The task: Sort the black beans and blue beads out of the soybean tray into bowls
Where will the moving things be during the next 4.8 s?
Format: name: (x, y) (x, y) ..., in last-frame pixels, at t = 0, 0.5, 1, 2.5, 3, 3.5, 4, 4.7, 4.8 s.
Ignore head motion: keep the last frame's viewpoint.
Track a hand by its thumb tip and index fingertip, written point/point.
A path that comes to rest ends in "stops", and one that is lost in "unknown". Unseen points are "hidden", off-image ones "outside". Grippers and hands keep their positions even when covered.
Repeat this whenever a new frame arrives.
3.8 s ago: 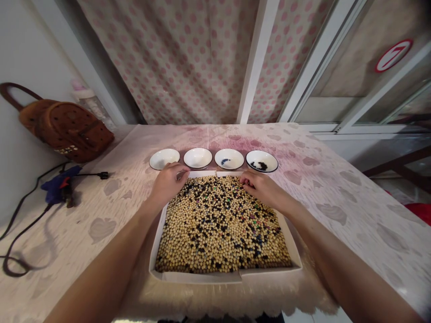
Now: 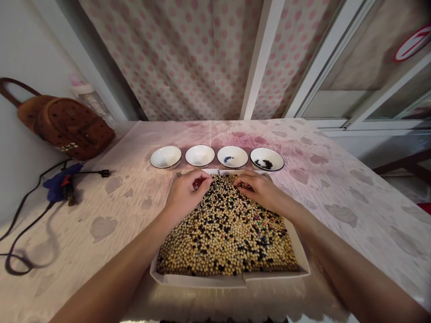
blue bead: hidden (235, 188) (239, 163) hidden hidden hidden hidden hidden hidden
black bean: hidden hidden hidden hidden (245, 195) (268, 164) hidden hidden hidden
left hand: (210, 180)/(212, 183) (211, 181)/(212, 184) (211, 184)/(214, 187) (213, 187)/(216, 189) (213, 188)/(215, 190) (213, 190)/(216, 192) (210, 186)/(213, 187) stops
right hand: (241, 188)/(235, 187) (238, 187)/(236, 190) (243, 163)/(240, 164) (253, 192)/(245, 194) (250, 195)/(247, 196) (270, 165)/(270, 165) (244, 189)/(231, 186) (259, 191)/(254, 194) (255, 191)/(251, 194)

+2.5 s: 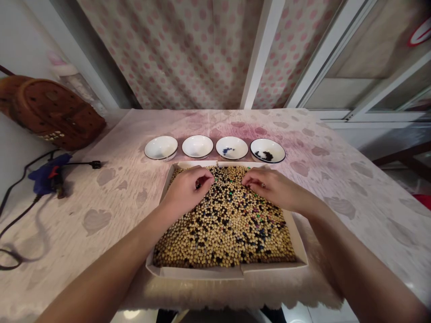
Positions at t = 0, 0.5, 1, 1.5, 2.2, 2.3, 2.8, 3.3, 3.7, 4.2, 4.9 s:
black bean: hidden (245, 187) (268, 155) hidden hidden hidden hidden hidden hidden hidden hidden
black bean: hidden hidden hidden hidden hidden hidden hidden (243, 179) (271, 154) hidden hidden
right hand: (253, 184)/(245, 186) (250, 187)/(246, 189) (271, 157)/(271, 156) (244, 181)/(231, 178) (259, 183)/(254, 186) (255, 183)/(250, 186) (245, 186)/(242, 189) (246, 178)/(244, 180) (276, 155)/(272, 156) (247, 184)/(241, 184) (248, 175)/(246, 177)

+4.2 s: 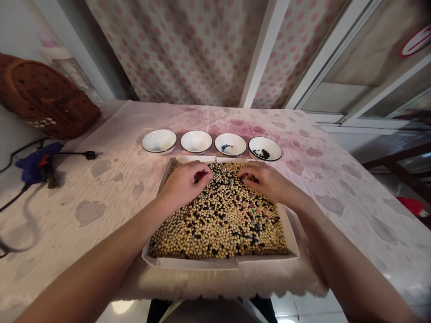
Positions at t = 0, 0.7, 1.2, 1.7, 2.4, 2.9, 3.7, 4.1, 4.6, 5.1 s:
blue bead: hidden hidden hidden (241, 175) (244, 157) (229, 147) hidden hidden hidden hidden
black bean: hidden hidden hidden hidden hidden hidden hidden hidden (238, 183) (241, 175)
right hand: (244, 180)/(238, 180) (246, 171)/(244, 173) (246, 171)/(246, 170) (246, 177)/(241, 176) (252, 161)/(247, 156) (254, 134)/(237, 143) (255, 171)/(249, 174) (244, 185)/(239, 181) (243, 183)/(241, 185) (243, 177)/(241, 177)

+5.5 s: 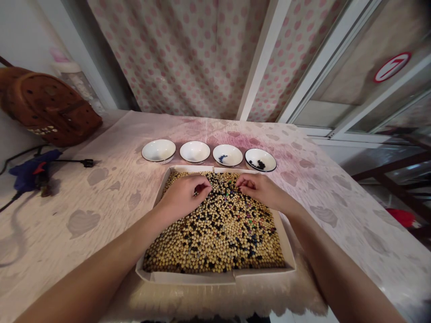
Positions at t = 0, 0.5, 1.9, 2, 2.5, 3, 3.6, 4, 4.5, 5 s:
black bean: (238, 187) (266, 163) hidden hidden hidden hidden hidden hidden hidden hidden
black bean: hidden hidden (235, 189) (234, 189) (259, 164) (263, 160) hidden hidden hidden hidden
right hand: (240, 189)/(237, 189) (269, 165)/(265, 162) (239, 190)/(234, 191) (239, 190)/(235, 192) (261, 166)/(261, 167) (266, 162)/(262, 159) (249, 180)/(236, 183) (238, 193)/(236, 194) (242, 186)/(239, 188) (241, 191)/(236, 191)

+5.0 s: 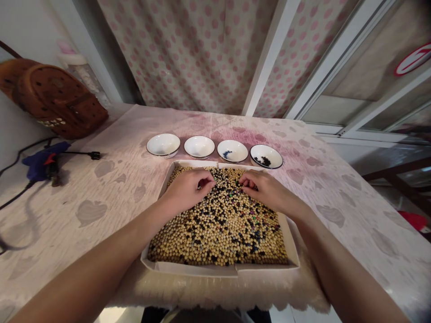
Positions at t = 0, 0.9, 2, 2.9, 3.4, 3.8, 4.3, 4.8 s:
black bean: hidden hidden hidden (243, 182) (254, 167) (270, 161) hidden hidden
right hand: (245, 187)/(240, 187) (240, 187)/(240, 190) (251, 197)/(246, 193) (247, 182)/(243, 184) (255, 168)/(256, 168) (276, 162)/(271, 160) (251, 185)/(246, 186) (246, 195)/(243, 195)

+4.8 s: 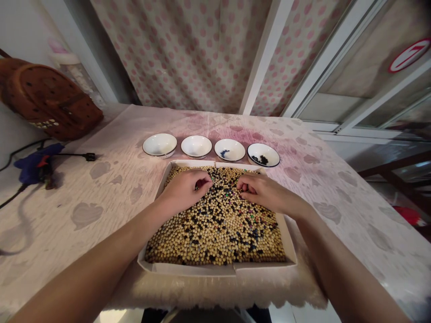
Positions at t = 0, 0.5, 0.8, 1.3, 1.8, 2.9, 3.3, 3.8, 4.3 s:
black bean: hidden (240, 184) (249, 168) (264, 158) hidden hidden hidden hidden hidden
right hand: (243, 193)/(240, 194) (242, 184)/(240, 186) (253, 169)/(250, 169) (267, 161)/(264, 160) (247, 179)/(242, 180) (244, 186)/(240, 187) (249, 187)/(244, 187) (246, 191)/(242, 192) (244, 188)/(241, 188)

